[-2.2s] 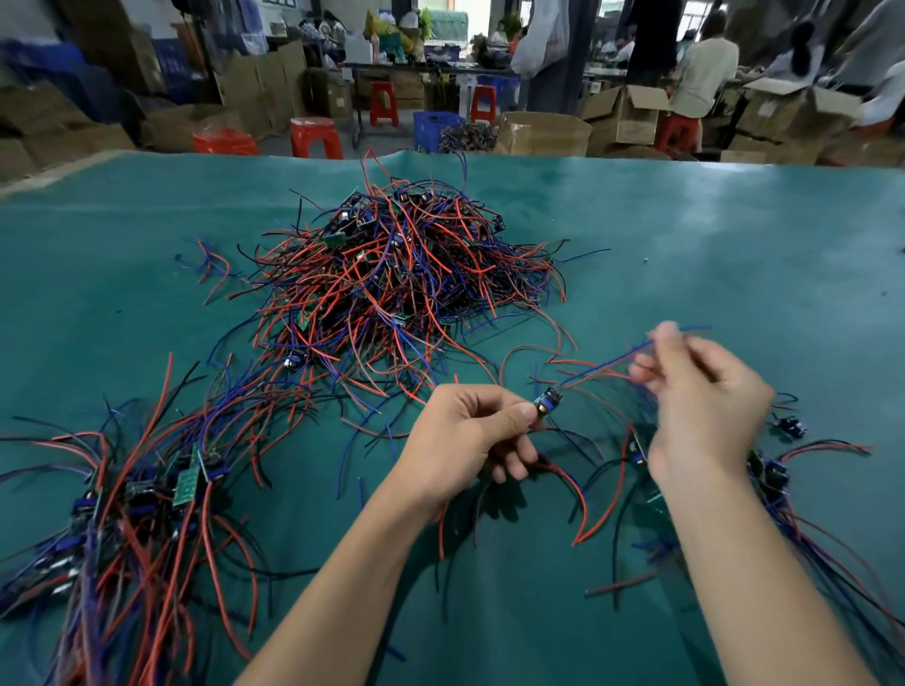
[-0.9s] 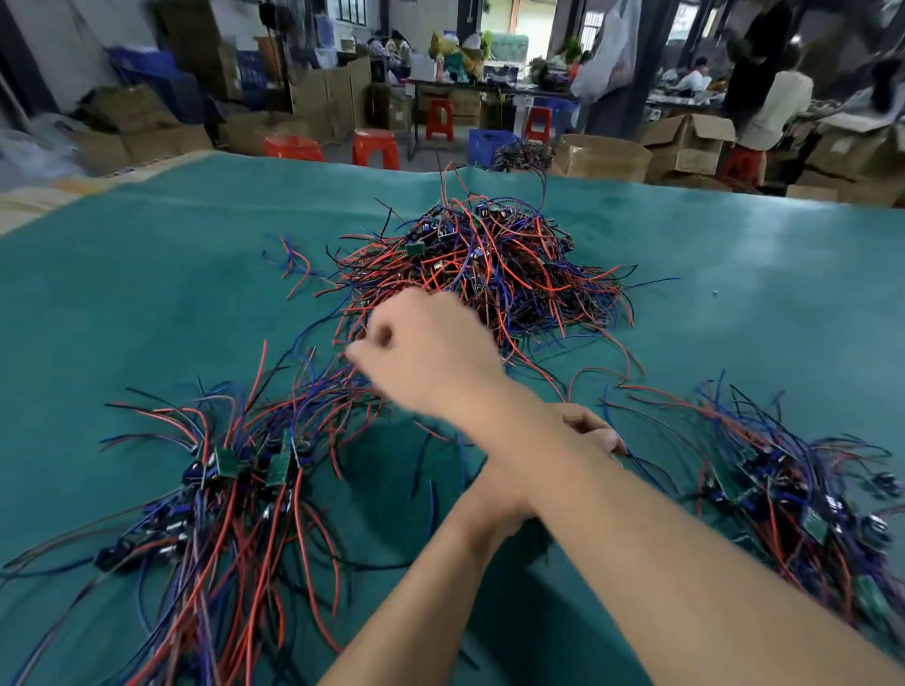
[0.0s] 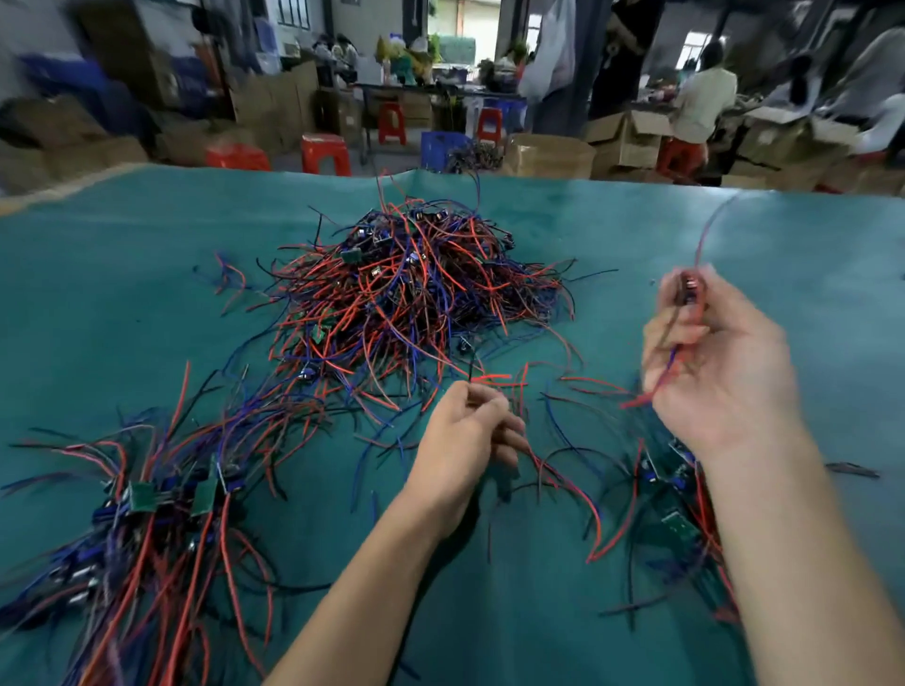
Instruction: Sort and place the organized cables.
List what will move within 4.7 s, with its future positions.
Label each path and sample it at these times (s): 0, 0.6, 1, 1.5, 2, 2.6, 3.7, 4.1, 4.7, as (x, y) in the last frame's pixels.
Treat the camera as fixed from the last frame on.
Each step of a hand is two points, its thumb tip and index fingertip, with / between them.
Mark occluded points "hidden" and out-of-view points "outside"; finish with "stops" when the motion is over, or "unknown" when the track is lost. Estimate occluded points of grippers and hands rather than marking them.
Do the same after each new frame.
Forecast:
small circuit board with colored wires: (687, 289) (536, 407) (510, 383) (529, 392) (533, 393) (542, 400) (629, 336) (313, 283) hidden
left hand: (501, 401)/(504, 403) (527, 406)/(539, 416) (507, 381)/(522, 388) (528, 391)/(536, 410) (528, 393)/(524, 421) (531, 407)/(528, 418) (544, 430)/(552, 449) unknown
right hand: (685, 270)/(682, 277) (540, 381)/(537, 390) (550, 392)/(537, 360) (533, 403)/(523, 375) (535, 412)/(520, 384) (547, 389)/(553, 387) (604, 341)/(609, 337) (287, 306)/(289, 320) (403, 355)/(419, 336)

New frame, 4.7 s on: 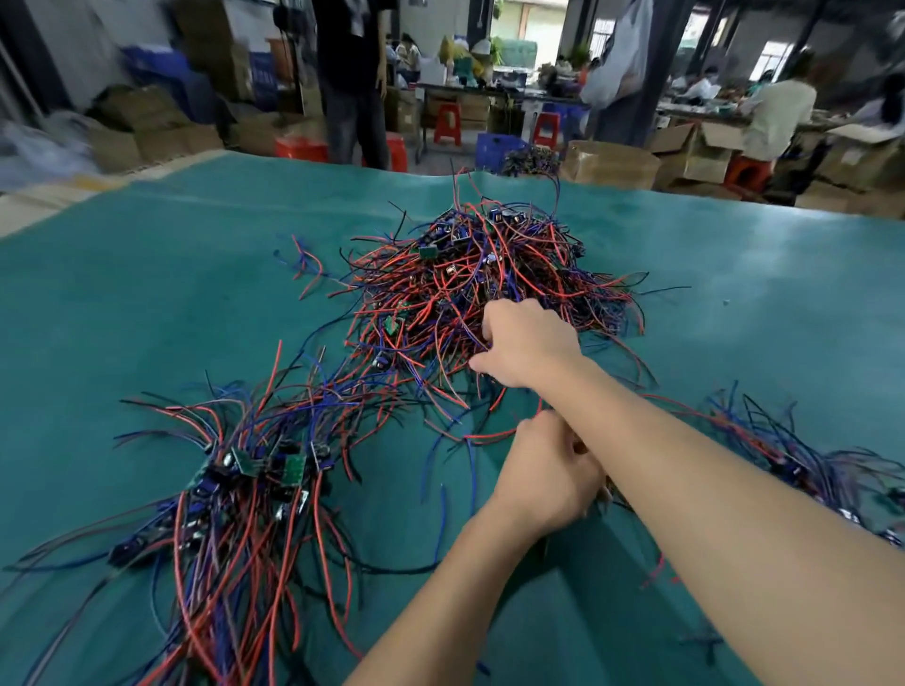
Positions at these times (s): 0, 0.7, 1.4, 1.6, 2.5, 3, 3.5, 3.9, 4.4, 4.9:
small circuit board with colored wires: hidden (511, 367) (633, 429) (636, 429) (651, 398) (590, 253) hidden hidden hidden hidden
small circuit board with colored wires: hidden hidden hidden hidden hidden hidden hidden (534, 338) (714, 313) (622, 408)
left hand: (581, 450)/(586, 448) (524, 364)/(550, 380) (627, 439)/(639, 473) (627, 438)/(648, 469) (624, 434)/(645, 466) (633, 459)/(654, 467) (583, 452)/(609, 436) (617, 453)/(633, 449) (603, 434)/(607, 419) (619, 425)/(627, 442)
right hand: (475, 354)/(490, 337) (605, 444)/(598, 460) (642, 404)/(627, 410) (660, 400)/(659, 422) (631, 395)/(616, 399) (571, 214)/(556, 249) (490, 350)/(484, 347) (535, 353)/(524, 338) (710, 321)/(704, 305) (619, 425)/(616, 397)

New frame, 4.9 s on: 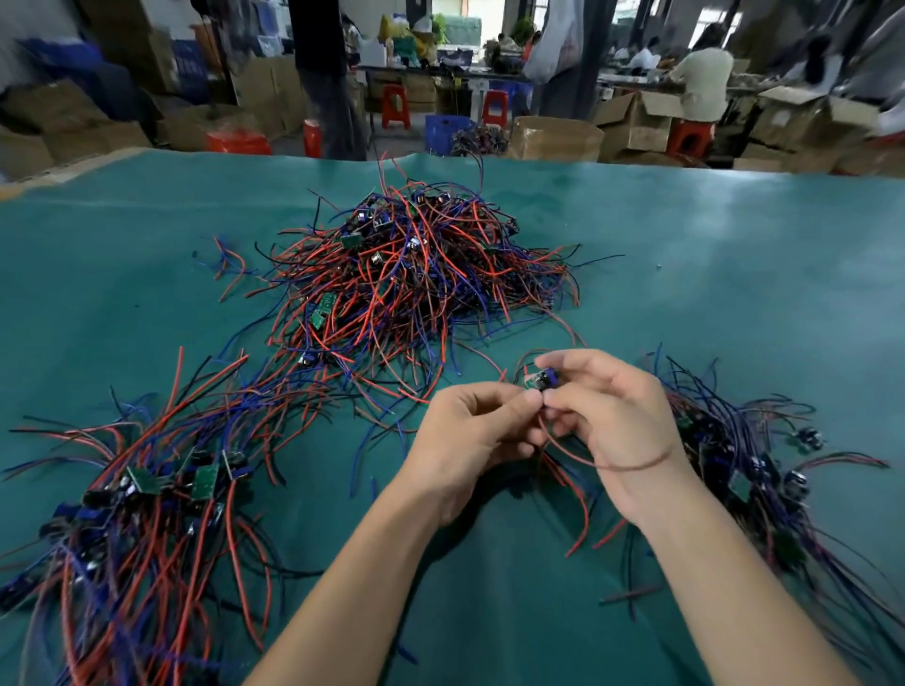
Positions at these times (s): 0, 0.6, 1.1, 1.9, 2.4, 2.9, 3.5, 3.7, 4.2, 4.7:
small circuit board with colored wires: (542, 379) (730, 314) hidden hidden hidden hidden hidden hidden hidden hidden
small circuit board with colored wires: hidden hidden hidden (437, 309) (474, 319) (516, 369) (503, 396) (546, 390) (570, 391) (574, 404)
left hand: (540, 397)/(549, 412) (563, 445)/(567, 451) (538, 423)/(553, 424) (525, 425)/(548, 417) (484, 367)/(497, 366) (517, 391)/(522, 396) (484, 379)/(484, 384) (512, 381)/(522, 392) (565, 414)/(588, 441) (563, 413)/(583, 437)
right hand: (541, 396)/(536, 369) (739, 313)/(750, 290) (500, 338)/(497, 348) (441, 325)/(461, 339) (520, 358)/(538, 381) (552, 378)/(557, 391) (559, 383)/(558, 371) (552, 373)/(552, 377) (579, 364)/(557, 376) (569, 372)/(551, 392)

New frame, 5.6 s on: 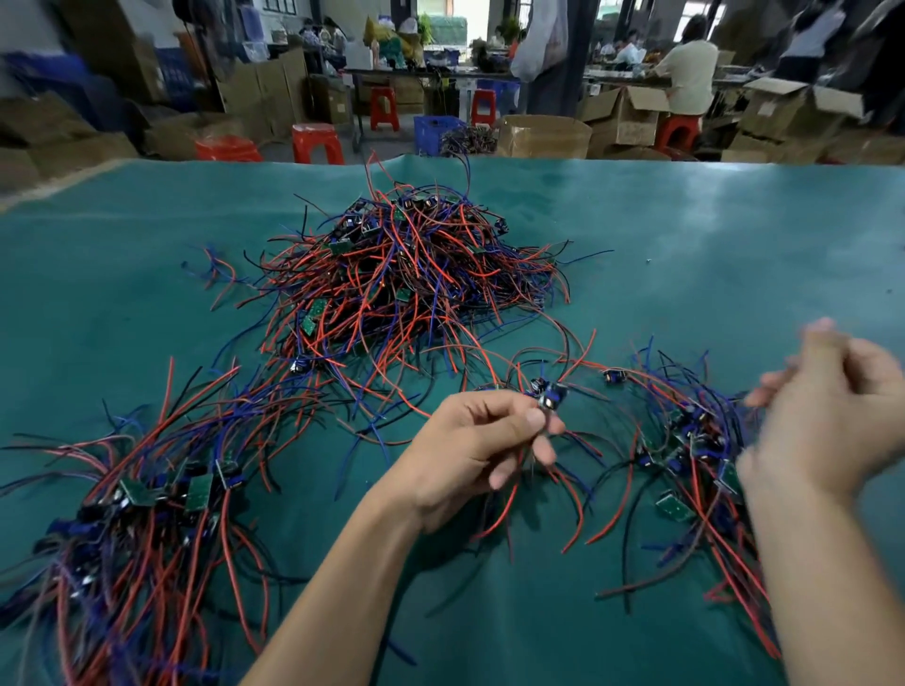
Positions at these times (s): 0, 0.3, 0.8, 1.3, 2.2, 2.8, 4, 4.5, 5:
small circuit board with colored wires: (549, 395) (538, 376) (690, 173) hidden hidden hidden hidden hidden hidden
small circuit board with colored wires: hidden hidden (535, 385) (535, 385) (642, 310) (536, 387) (543, 352) (588, 282) (101, 522)
left hand: (541, 420)/(554, 437) (533, 400)/(540, 439) (548, 437)/(572, 439) (511, 408)/(528, 400) (488, 396)/(507, 395) (530, 398)/(537, 431) (528, 403)/(542, 430) (534, 416)/(551, 426) (455, 381)/(467, 396)
right hand: (834, 319)/(809, 345) (521, 387)/(521, 377) (661, 162)/(661, 173) (322, 339)/(354, 357) (648, 307)/(638, 299) (535, 372)/(529, 360) (533, 349)/(531, 365) (642, 233)/(619, 280) (388, 319)/(399, 315)

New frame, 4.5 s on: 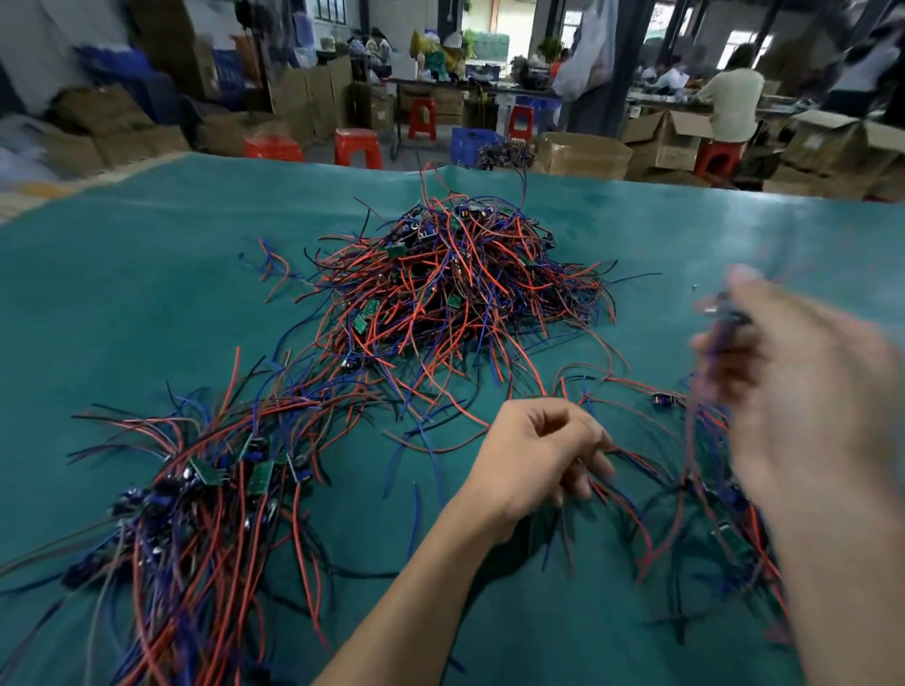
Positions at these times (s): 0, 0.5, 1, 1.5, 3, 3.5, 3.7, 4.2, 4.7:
small circuit board with colored wires: (728, 308) (172, 497) (172, 497) hidden hidden hidden hidden hidden hidden
small circuit board with colored wires: hidden hidden (604, 417) (612, 412) (624, 377) (590, 261) (268, 403) hidden hidden
left hand: (589, 434)/(609, 446) (513, 392)/(522, 408) (516, 395)/(528, 395) (613, 439)/(616, 450) (593, 433)/(601, 463) (570, 452)/(591, 451) (578, 446)/(601, 436) (527, 409)/(551, 411) (504, 385)/(529, 393)
right hand: (732, 262)/(705, 306) (447, 325)/(456, 322) (589, 358)/(585, 365) (645, 355)/(638, 351) (600, 379)/(596, 398) (567, 231)/(543, 289) (208, 345)/(320, 414) (512, 340)/(512, 335) (567, 364)/(554, 363)

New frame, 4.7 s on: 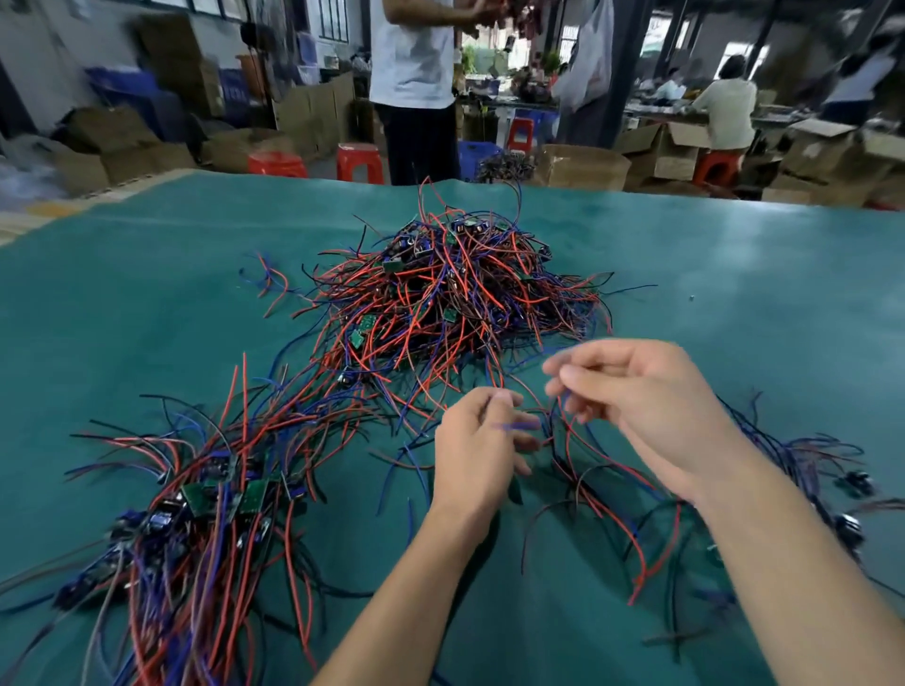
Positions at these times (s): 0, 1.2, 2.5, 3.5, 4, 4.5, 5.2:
small circuit board with colored wires: hidden (510, 339) (584, 420) (611, 376) hidden hidden hidden
left hand: (497, 399)/(523, 407) (479, 407)/(491, 393) (583, 430)/(584, 449) (576, 431)/(589, 457) (573, 457)/(591, 453) (571, 454)/(590, 466) (551, 426)/(564, 421)
right hand: (559, 379)/(546, 379) (513, 347)/(531, 377) (584, 396)/(566, 404) (599, 384)/(591, 383) unknown

